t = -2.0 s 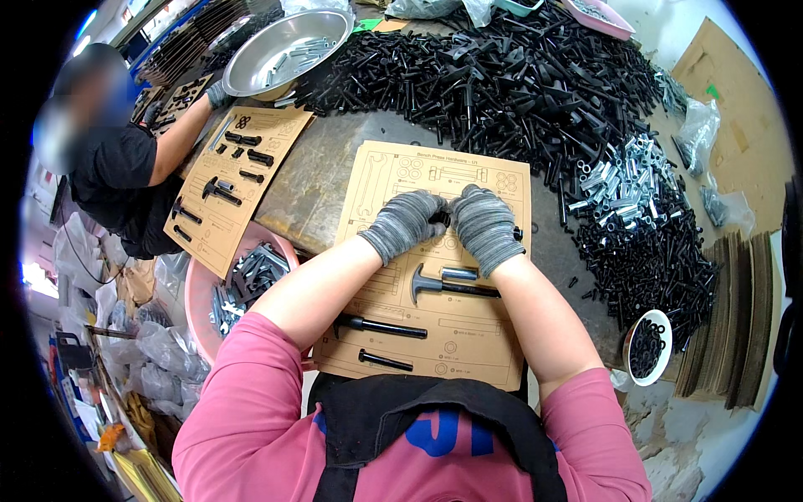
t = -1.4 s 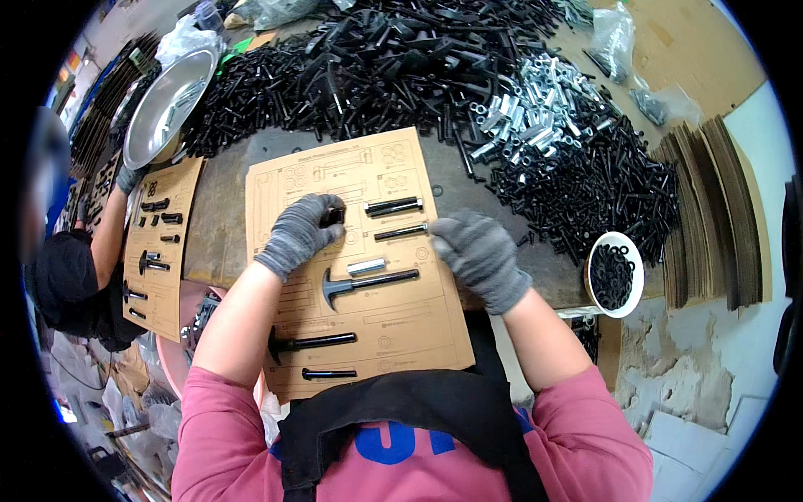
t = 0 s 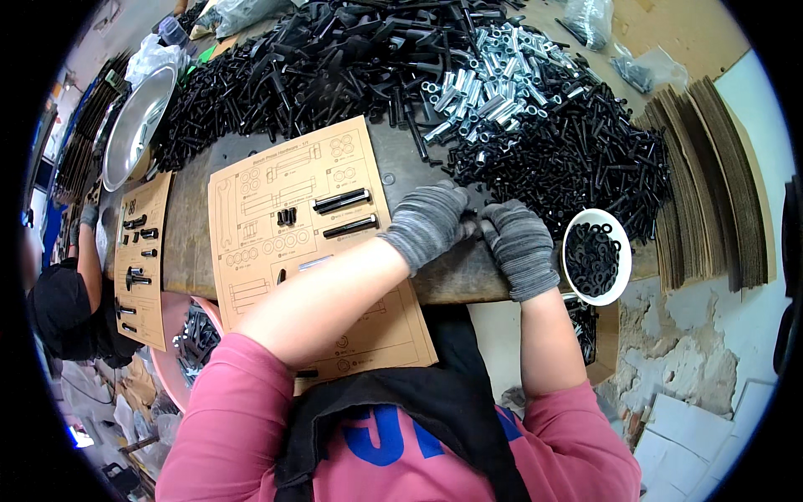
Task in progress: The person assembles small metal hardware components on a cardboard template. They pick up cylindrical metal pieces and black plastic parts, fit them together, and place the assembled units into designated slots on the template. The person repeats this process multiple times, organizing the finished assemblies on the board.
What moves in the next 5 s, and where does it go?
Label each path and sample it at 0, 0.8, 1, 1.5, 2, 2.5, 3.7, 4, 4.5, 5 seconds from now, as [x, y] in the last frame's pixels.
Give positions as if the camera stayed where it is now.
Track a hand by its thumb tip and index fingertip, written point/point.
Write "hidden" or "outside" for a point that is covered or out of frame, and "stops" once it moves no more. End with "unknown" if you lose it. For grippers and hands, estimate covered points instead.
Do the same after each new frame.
bunch of short black screws: [472, 220] [444, 259] [435, 272] [434, 292] [411, 247] hidden hidden hidden [251, 231] [252, 227]
left hand: [460, 222]/[455, 209] [442, 279]/[445, 265] [434, 287]/[434, 275] [422, 293]/[435, 294] [437, 262]/[444, 247] [501, 223]/[504, 225] [253, 229]/[261, 222] [247, 224]/[253, 208] [241, 241]/[238, 220] [264, 236]/[262, 219]
right hand: [484, 221]/[490, 216] [456, 259]/[459, 244] [444, 274]/[447, 255] [441, 295]/[437, 275] [495, 271]/[493, 259] [505, 231]/[504, 217] [290, 210]/[291, 202] [270, 210]/[270, 204] [271, 213]/[272, 207] [281, 213]/[280, 206]

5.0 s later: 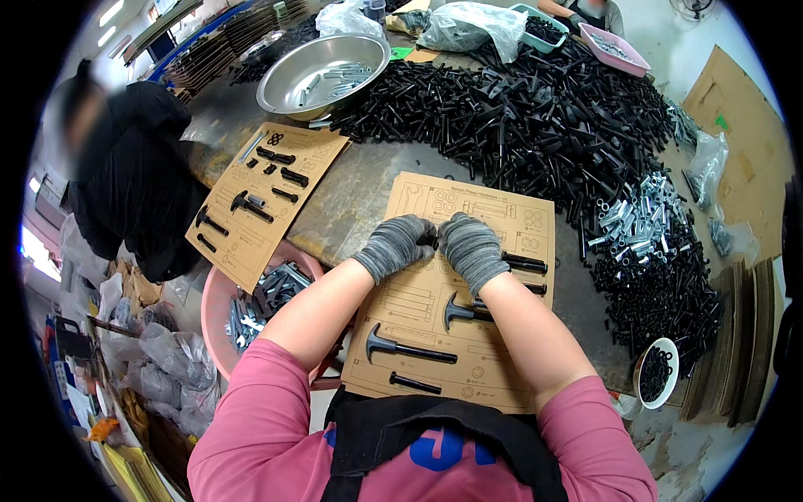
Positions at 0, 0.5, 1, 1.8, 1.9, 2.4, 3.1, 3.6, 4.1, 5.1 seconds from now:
pair of long black bolts: hidden hidden hidden hidden hidden [439, 135] [461, 189] [439, 213] [437, 210] [445, 226]
pair of long black bolts: hidden hidden hidden hidden hidden hidden [477, 188] [494, 221] [478, 214] [484, 234]
left hand: [428, 251]/[430, 236] [432, 213]/[423, 193] [459, 164]/[449, 137] [449, 143]/[430, 138] [448, 143]/[430, 140] [444, 146]/[428, 134] [461, 207]/[464, 188] [432, 214]/[431, 206] [431, 210]/[432, 195] [434, 228]/[445, 214]
right hand: [451, 241]/[449, 234] [492, 218]/[492, 213] [488, 221]/[490, 215] [485, 221]/[490, 217] [485, 221]/[490, 217] [485, 222]/[492, 216] [467, 198]/[472, 170] [500, 217]/[506, 208] [478, 218]/[477, 199] [487, 241]/[484, 223]

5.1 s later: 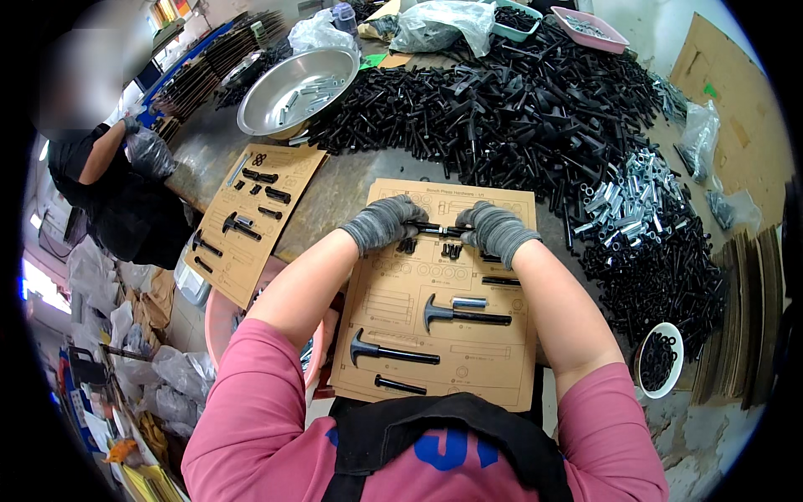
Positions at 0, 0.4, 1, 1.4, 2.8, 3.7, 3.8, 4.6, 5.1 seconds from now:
left hand: [414, 231]/[424, 216] [447, 259]/[449, 239] [415, 244]/[414, 218] [404, 256]/[407, 233] [450, 260]/[451, 246] [282, 327]/[280, 322] [287, 336]/[285, 329] [308, 332]/[309, 327] [299, 328]/[297, 323]
right hand: [468, 239]/[464, 221] [470, 243]/[472, 234] [476, 237]/[472, 234] [434, 247]/[434, 242] [474, 246]/[472, 240] [524, 263]/[519, 255] [520, 265]/[515, 258] [510, 284]/[503, 274] [490, 291]/[484, 282]

